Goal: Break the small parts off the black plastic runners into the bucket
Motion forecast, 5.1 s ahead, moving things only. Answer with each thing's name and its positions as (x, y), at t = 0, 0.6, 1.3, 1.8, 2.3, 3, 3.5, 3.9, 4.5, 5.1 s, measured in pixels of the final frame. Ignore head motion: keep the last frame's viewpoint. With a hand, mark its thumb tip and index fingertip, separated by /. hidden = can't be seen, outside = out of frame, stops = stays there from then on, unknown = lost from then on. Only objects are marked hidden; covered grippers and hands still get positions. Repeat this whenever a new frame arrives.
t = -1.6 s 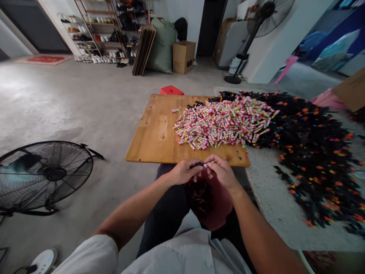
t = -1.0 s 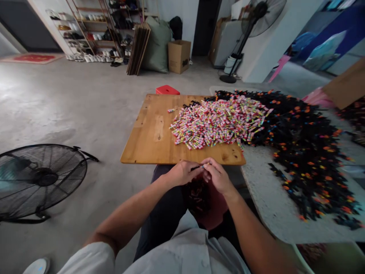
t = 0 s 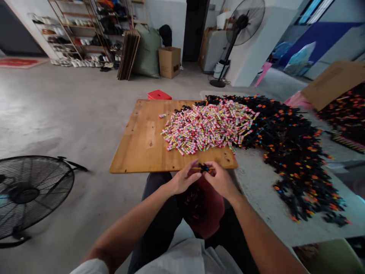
black plastic runner: (202, 168) (159, 175) (163, 172) (162, 165) (160, 168) (171, 175) (176, 178) (187, 185) hidden hidden
black plastic runner: hidden hidden hidden hidden hidden hidden (282, 192) (282, 192) (280, 181) (199, 176)
small pink and white tube: hidden hidden (182, 154) (183, 155) (173, 157) (181, 166) (186, 173) (194, 185) hidden hidden
left hand: (201, 175)/(201, 163) (169, 164)/(173, 166) (177, 169)/(173, 174) (172, 163)/(172, 162) (172, 169)/(171, 170) (180, 175)/(179, 173) (184, 179)/(184, 176) (191, 191)/(192, 183) (192, 193)/(195, 187) (197, 182)/(200, 173)
right hand: (204, 171)/(204, 164) (179, 149)/(182, 148) (182, 156)/(181, 155) (180, 158)/(179, 155) (170, 157)/(171, 159) (181, 166)/(179, 166) (185, 171)/(183, 171) (194, 186)/(191, 186) (271, 184)/(278, 185) (200, 177)/(195, 174)

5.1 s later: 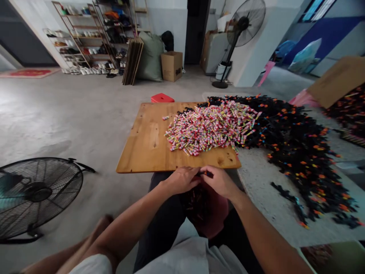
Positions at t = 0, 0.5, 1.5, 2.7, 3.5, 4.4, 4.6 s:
black plastic runner: (201, 174) (162, 165) (177, 168) (195, 176) hidden hidden hidden
black plastic runner: (281, 190) (281, 190) (281, 190) (281, 190) (237, 171) (166, 168) (167, 174)
left hand: (200, 181)/(203, 172) (175, 170)/(175, 168) (180, 151)/(184, 155) (198, 178)/(195, 180) (212, 173)/(211, 165) (169, 162)/(166, 158) (172, 168)/(169, 159)
right hand: (203, 176)/(198, 173) (185, 151)/(186, 152) (188, 177)/(187, 182) (201, 189)/(201, 194) (235, 174)/(236, 170) (189, 151)/(190, 150) (190, 152)/(190, 151)

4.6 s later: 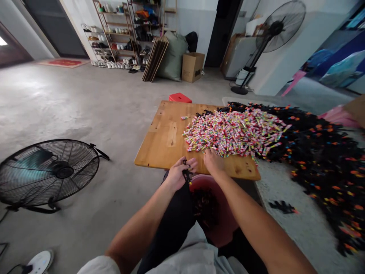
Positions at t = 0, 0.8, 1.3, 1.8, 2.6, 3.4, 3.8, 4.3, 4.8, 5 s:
black plastic runner: (186, 174) (198, 169) (204, 171) (208, 176) hidden hidden hidden hidden hidden hidden
black plastic runner: (282, 206) (282, 206) (282, 206) (282, 206) (277, 202) (206, 173) (199, 169) (206, 172) stops
small pink and white tube: hidden (205, 166) (210, 169) (211, 173) hidden hidden hidden hidden hidden hidden
small pink and white tube: hidden hidden hidden hidden hidden hidden (210, 155) (214, 168) stops
left hand: (190, 168)/(186, 159) (204, 169)/(203, 171) (209, 173)/(210, 173) (213, 179)/(210, 184) (218, 203)/(219, 194) (208, 179)/(210, 171) (206, 175)/(202, 168) (210, 176)/(208, 174) (212, 178)/(211, 172) (213, 179)/(211, 174)
right hand: (207, 155)/(206, 154) (207, 162)/(207, 165) (211, 169)/(211, 169) (212, 171)/(212, 172) (267, 197)/(281, 199) (218, 162)/(215, 161) (212, 159)/(211, 158) (214, 169)/(212, 164) (219, 169)/(217, 166) (220, 170)/(218, 168)

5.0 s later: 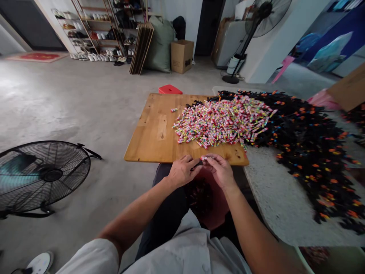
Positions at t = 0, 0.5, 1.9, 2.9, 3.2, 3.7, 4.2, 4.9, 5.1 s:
black plastic runner: hidden hidden hidden (270, 174) (246, 168) (194, 162) (191, 158) (200, 161) (200, 162)
small pink and white tube: hidden hidden hidden hidden hidden hidden (205, 147) (208, 157) (209, 158)
left hand: (201, 168)/(201, 163) (202, 169)/(201, 165) (198, 182)/(202, 174) (213, 187)/(218, 179) (231, 175)/(231, 166) (197, 157)/(198, 159) (197, 161)/(197, 160) (205, 165)/(203, 166) (205, 166)/(203, 167)
right hand: (208, 159)/(207, 157) (209, 161)/(208, 160) (297, 163)/(313, 168) (264, 182)/(268, 180) (242, 174)/(237, 170) (216, 148)/(214, 146) (205, 150)/(204, 149) (207, 159)/(208, 156) (207, 160)/(207, 158)

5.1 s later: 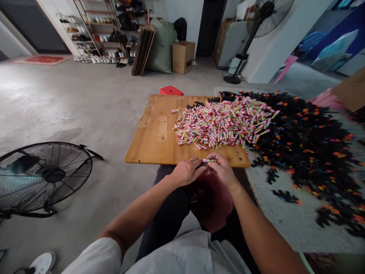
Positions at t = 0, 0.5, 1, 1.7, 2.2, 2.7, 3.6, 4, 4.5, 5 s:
black plastic runner: (200, 164) (203, 173) hidden hidden hidden hidden hidden hidden hidden hidden
black plastic runner: (272, 175) (272, 175) (274, 172) (209, 166) (192, 159) (206, 163) (210, 171) hidden hidden hidden
small pink and white tube: (209, 161) (212, 172) hidden hidden hidden hidden hidden hidden hidden hidden
small pink and white tube: hidden hidden hidden hidden (208, 146) (210, 154) (215, 172) hidden hidden hidden
left hand: (206, 168)/(204, 169) (209, 178)/(212, 175) (210, 195)/(211, 182) (210, 172)/(213, 165) (198, 161)/(198, 166) (209, 169)/(204, 166) (212, 176)/(213, 169) (204, 191)/(208, 185) (205, 180)/(203, 177) (228, 176)/(230, 169)
right hand: (208, 163)/(208, 161) (212, 174)/(212, 173) (266, 172)/(271, 173) (213, 163)/(210, 165) (205, 148)/(204, 150) unknown

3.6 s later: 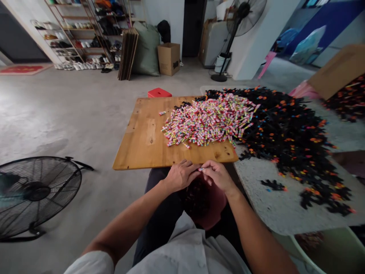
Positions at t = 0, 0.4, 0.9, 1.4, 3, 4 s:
left hand: (199, 173)/(201, 167) (195, 189)/(199, 183) (194, 178)/(193, 176) (216, 172)/(218, 165) (264, 152)/(259, 134) (281, 154)/(271, 140)
right hand: (202, 169)/(202, 171) (203, 188)/(201, 184) (326, 246)/(321, 239) (331, 194)/(346, 198) (322, 134)/(321, 138) (289, 148)/(288, 146)

